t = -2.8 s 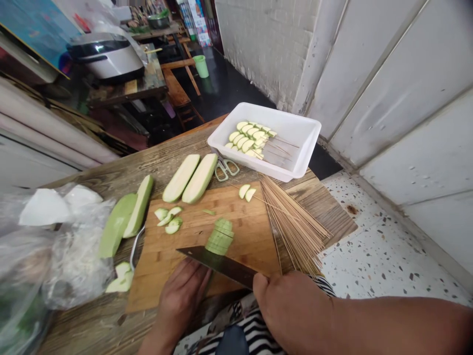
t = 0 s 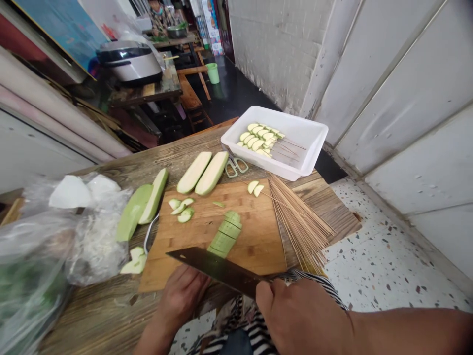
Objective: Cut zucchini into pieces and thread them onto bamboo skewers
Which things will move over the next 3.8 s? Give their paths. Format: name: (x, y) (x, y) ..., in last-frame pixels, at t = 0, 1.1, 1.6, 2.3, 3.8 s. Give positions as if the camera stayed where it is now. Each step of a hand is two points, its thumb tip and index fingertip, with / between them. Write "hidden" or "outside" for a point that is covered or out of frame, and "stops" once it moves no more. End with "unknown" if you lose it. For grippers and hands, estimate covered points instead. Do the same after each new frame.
cleaver with wooden handle: hidden (223, 267) (219, 277) (221, 267) (221, 279)
left hand: (208, 275)/(210, 277) (201, 283)/(211, 273) (201, 286)/(209, 279) (207, 292)/(216, 269) (192, 293)/(207, 282)

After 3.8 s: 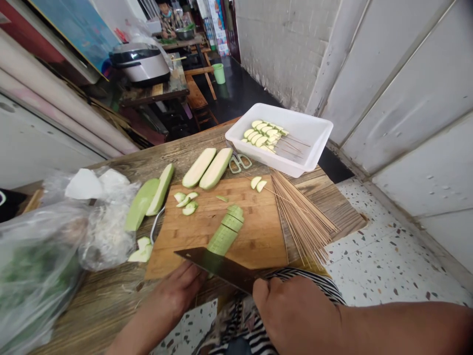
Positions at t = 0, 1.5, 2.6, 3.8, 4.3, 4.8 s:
cleaver with wooden handle: (223, 269) (216, 281) (215, 284) (215, 277) stops
left hand: (194, 283)/(209, 273) (196, 293)/(207, 283) (196, 292)/(206, 286) (192, 296)/(205, 282) stops
right hand: (262, 307)/(266, 303) (259, 307)/(266, 316) (261, 316)/(265, 317) (267, 306)/(265, 308) (270, 311)/(268, 310) (277, 310)/(269, 308)

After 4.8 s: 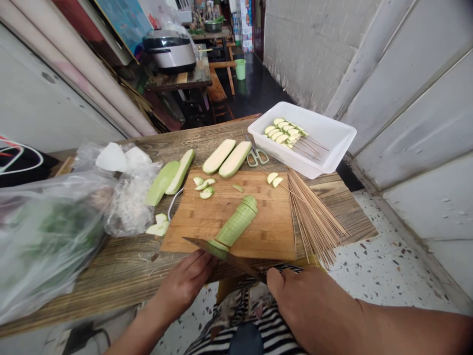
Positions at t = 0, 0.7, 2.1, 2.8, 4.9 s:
left hand: (206, 272)/(218, 261) (205, 274)/(218, 263) (204, 275)/(216, 265) (210, 271)/(220, 260) (200, 230)/(212, 218)
right hand: (286, 296)/(279, 293) (288, 301)/(280, 296) (286, 299)/(280, 300) (279, 288)/(269, 278) unknown

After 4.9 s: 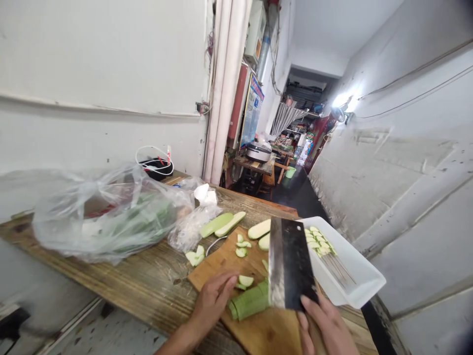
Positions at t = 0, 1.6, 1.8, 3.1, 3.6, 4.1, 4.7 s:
bamboo skewer with zucchini slices: (300, 287) (300, 287) (301, 289) (320, 313) (298, 301) (288, 309) (287, 307)
half-moon zucchini slice: hidden hidden hidden (280, 258) (265, 261) (265, 254) (265, 253)

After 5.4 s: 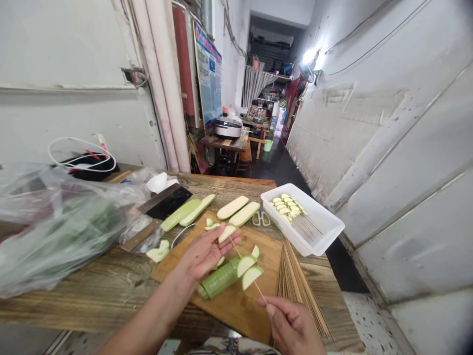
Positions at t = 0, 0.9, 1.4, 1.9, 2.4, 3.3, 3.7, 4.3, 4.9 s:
bamboo skewer with zucchini slices: (251, 277) (253, 278) (255, 275) (256, 276) (257, 276) (290, 265) (285, 272) (264, 283) (260, 286)
half-moon zucchini slice: (228, 233) (230, 234) (234, 238) (237, 240) (241, 242) (285, 246) (279, 252) (253, 260) (248, 265)
left hand: (225, 228)/(229, 226) (228, 228)/(233, 227) (234, 232)/(237, 230) (236, 236)/(241, 233) (241, 238)/(246, 236) (249, 273)/(245, 251) (247, 270)/(253, 251) (237, 246)/(242, 238) (236, 238)/(242, 234)
right hand: (267, 305)/(255, 305) (270, 306)/(257, 306) (270, 305)/(256, 303) (271, 306)/(257, 306) (271, 306)/(256, 307) (299, 295)/(288, 292) (294, 303)/(282, 302) (280, 316)/(269, 321) (275, 318)/(264, 325)

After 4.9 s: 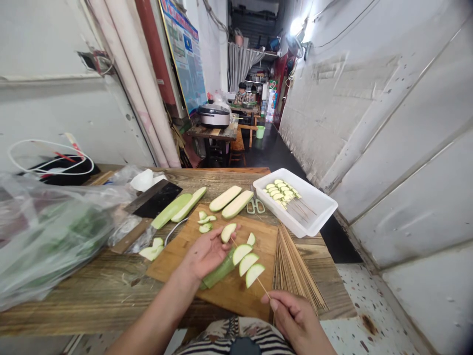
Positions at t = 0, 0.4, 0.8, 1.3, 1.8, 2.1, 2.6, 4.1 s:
half-moon zucchini slice: (228, 232) (229, 229) (229, 227) (230, 229) (230, 230) (230, 231) (230, 231) (239, 237)

